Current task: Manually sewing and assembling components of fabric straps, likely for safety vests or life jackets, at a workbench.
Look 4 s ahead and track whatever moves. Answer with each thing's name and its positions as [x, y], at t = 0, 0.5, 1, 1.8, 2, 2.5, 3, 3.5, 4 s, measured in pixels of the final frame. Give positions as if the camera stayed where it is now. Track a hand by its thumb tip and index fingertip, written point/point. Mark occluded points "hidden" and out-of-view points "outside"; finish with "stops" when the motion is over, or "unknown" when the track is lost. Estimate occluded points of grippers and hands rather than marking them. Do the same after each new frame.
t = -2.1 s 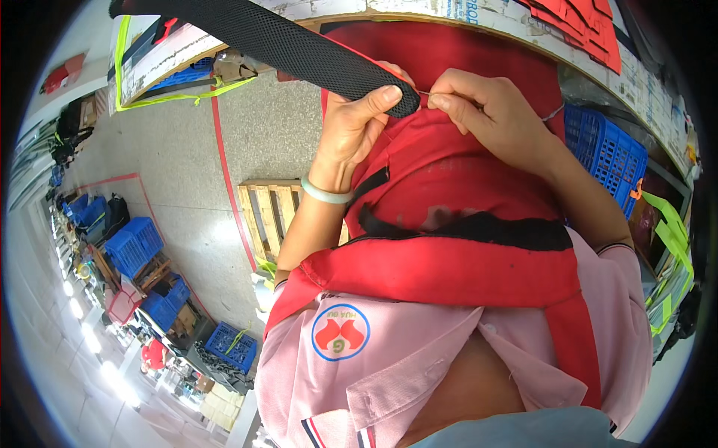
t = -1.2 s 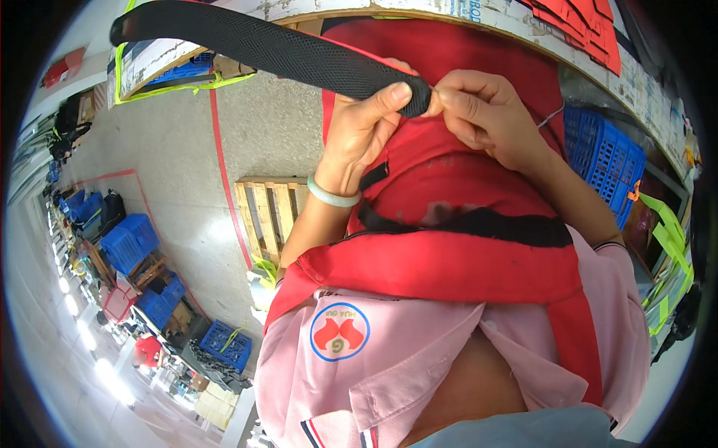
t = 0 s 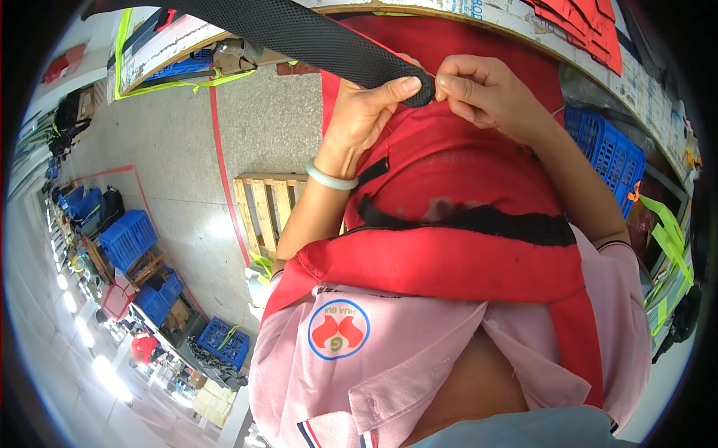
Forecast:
black mesh strap with red backing: [297, 31] [314, 31] outside [395, 50] [362, 59] [321, 89] [310, 79] [296, 68] [298, 66]
small yellow-handled needle tool: [434, 77] hidden hidden [641, 92] stops
left hand: [414, 85]/[415, 67] [429, 92]/[428, 76] [416, 101]/[413, 85] [288, 117]/[289, 108] [278, 119]/[280, 114] [238, 87]/[250, 75] [291, 55]/[294, 53] [327, 57]/[335, 51] [347, 50]/[361, 42]
right hand: [446, 78]/[447, 100] [450, 88]/[454, 107] [634, 57]/[633, 50] [533, 31]/[510, 19] [463, 70]/[451, 48] [400, 95]/[413, 90] [393, 100]/[407, 97] [415, 30]/[412, 38] [412, 57]/[397, 59]

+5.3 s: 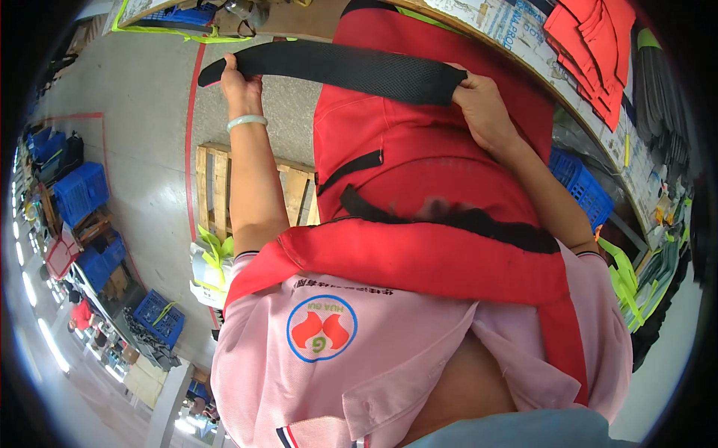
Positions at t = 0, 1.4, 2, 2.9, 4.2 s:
black mesh strap with red backing: [334, 65] [300, 16] outside outside outside
red and black fabric strap sleeve: hidden hidden hidden [617, 15] [483, 50]
left hand: [225, 56]/[235, 50] [427, 84]/[427, 72] outside [448, 12]/[454, 16] outside
right hand: [441, 88]/[426, 73] [427, 64]/[437, 75] [402, 73]/[391, 74] [600, 51]/[602, 40] unknown

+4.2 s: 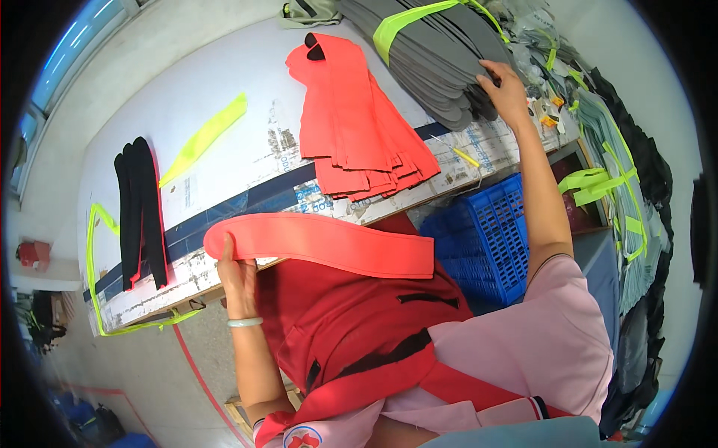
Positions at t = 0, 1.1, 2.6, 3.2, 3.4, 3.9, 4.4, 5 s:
red and black fabric strap sleeve: [320, 240] [321, 229] [279, 257] [317, 271] [324, 275] [334, 278] [332, 265] [219, 318]
gray foam padding strip: [454, 50] [479, 180] [334, 283] [345, 298] [344, 304] [352, 300] [364, 289] [318, 309]
left hand: [226, 234]/[233, 228] [221, 232]/[225, 222] [233, 272]/[247, 257] [270, 293]/[279, 285] [275, 295]/[284, 288] [273, 299]/[275, 289] [324, 306]/[329, 302] [229, 297]/[235, 278]
right hand: [481, 80]/[481, 64] [404, 155]/[383, 117] [262, 279]/[276, 268] [279, 308]/[283, 287] [282, 304]/[284, 293] [293, 299]/[296, 289] [294, 280]/[295, 271] [239, 292]/[214, 271]

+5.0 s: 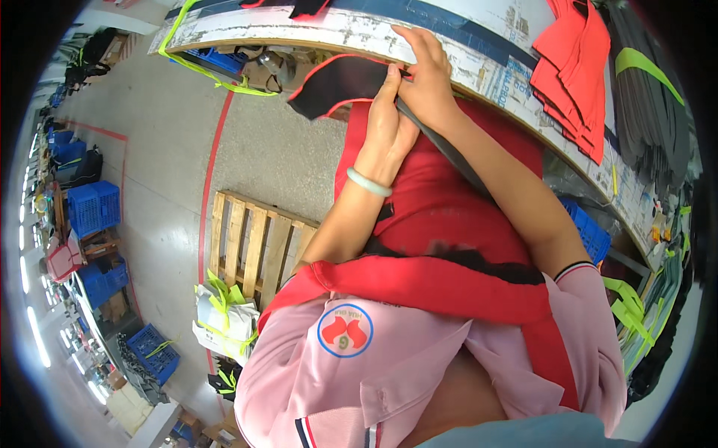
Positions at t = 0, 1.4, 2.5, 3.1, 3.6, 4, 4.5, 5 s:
red and black fabric strap sleeve: [350, 78] [357, 82] [355, 87] [353, 89] [350, 88] [353, 83] [353, 85] [360, 89]
gray foam padding strip: [451, 155] [456, 173] [456, 163] [411, 141] [457, 165] [457, 159] [453, 171] [457, 174]
left hand: [389, 68]/[406, 60] [387, 84]/[390, 82] [380, 88]/[395, 87] [388, 92]/[390, 92] [386, 85]/[392, 89] stops
right hand: [397, 74]/[401, 35] [405, 138]/[392, 116] [405, 134]/[395, 117] [412, 148]/[395, 121] [408, 137]/[405, 126] [410, 130]/[399, 113] [412, 145]/[398, 122] [415, 144]/[407, 127]

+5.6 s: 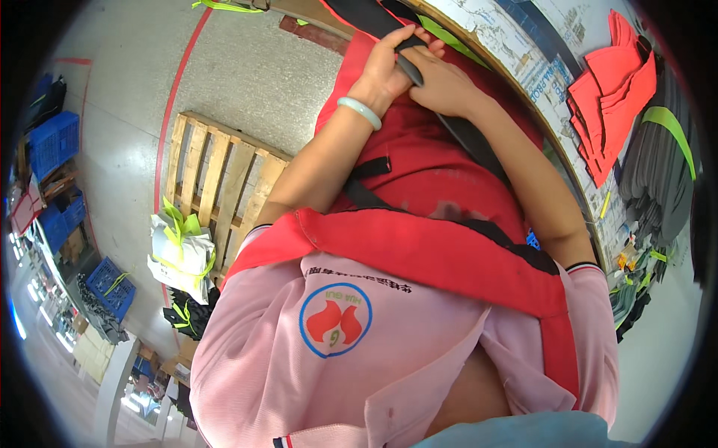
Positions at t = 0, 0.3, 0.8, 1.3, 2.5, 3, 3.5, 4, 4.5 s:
gray foam padding strip: [462, 132] [456, 128] [462, 139] [419, 97] [450, 126] [413, 80] [417, 99] [419, 94] [405, 75]
right hand: [419, 91]/[405, 60] [412, 88]/[409, 71] [420, 100]/[409, 72] [419, 104]/[406, 68] [412, 92]/[407, 72] [419, 98]/[407, 66] [419, 116]/[406, 78] [427, 107]/[408, 72] [414, 89]/[402, 62]

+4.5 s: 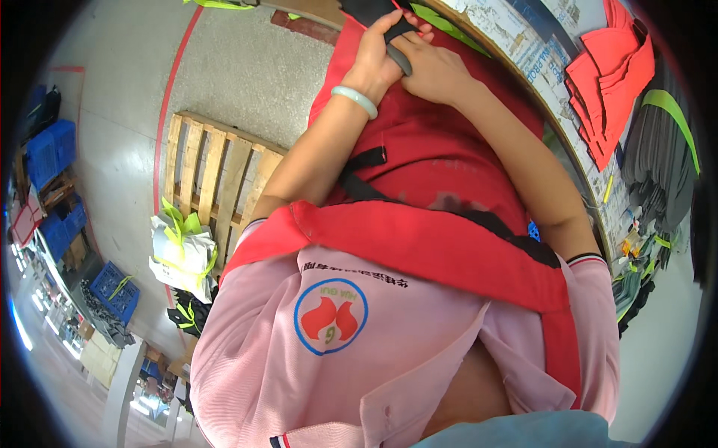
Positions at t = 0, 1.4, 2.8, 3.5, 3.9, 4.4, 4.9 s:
red and black fabric strap sleeve: [368, 10] [358, 7] [496, 24] outside outside outside outside
left hand: [397, 11]/[408, 16] [389, 16]/[400, 17] [494, 86]/[507, 110] [432, 6]/[435, 16] [424, 3]/[433, 11] [403, 6]/[414, 11] [445, 52]/[439, 54]
right hand: [410, 74]/[397, 48] [414, 59]/[395, 47] outside [493, 29]/[476, 8] [467, 49]/[481, 48] [425, 88]/[428, 108] [478, 47]/[480, 52]

